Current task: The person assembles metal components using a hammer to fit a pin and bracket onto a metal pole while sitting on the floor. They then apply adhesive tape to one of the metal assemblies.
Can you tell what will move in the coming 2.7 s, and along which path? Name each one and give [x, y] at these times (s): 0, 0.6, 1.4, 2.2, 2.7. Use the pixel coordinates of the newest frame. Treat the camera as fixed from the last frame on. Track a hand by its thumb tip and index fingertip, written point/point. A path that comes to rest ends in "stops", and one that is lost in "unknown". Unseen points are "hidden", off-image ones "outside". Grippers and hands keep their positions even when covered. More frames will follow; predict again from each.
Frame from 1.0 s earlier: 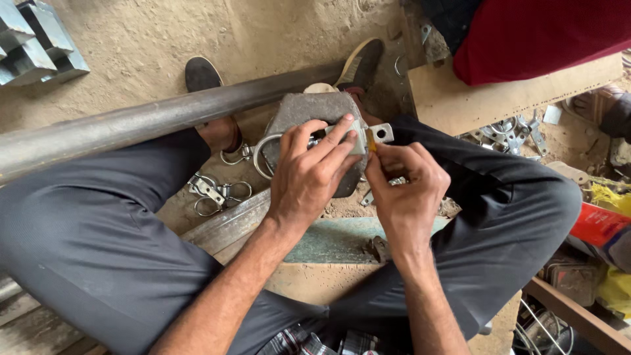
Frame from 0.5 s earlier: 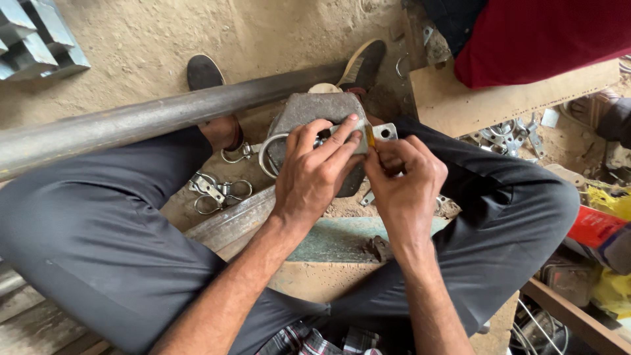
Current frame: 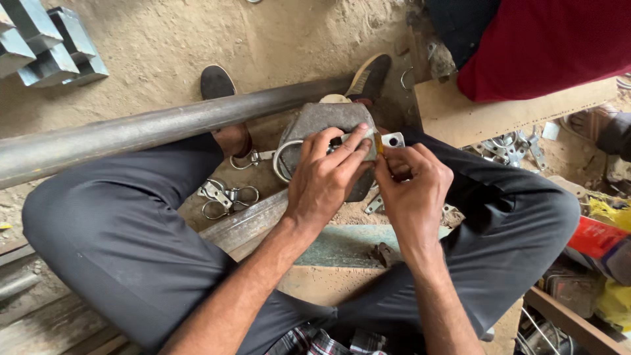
small amber-yellow blade-like strip: [379, 145] [435, 179] [388, 153] [406, 157] [391, 155]
right hand: [378, 154]/[383, 145] [432, 185]/[442, 183] [389, 162]/[396, 156] [406, 157]/[416, 153] [392, 161]/[399, 152]

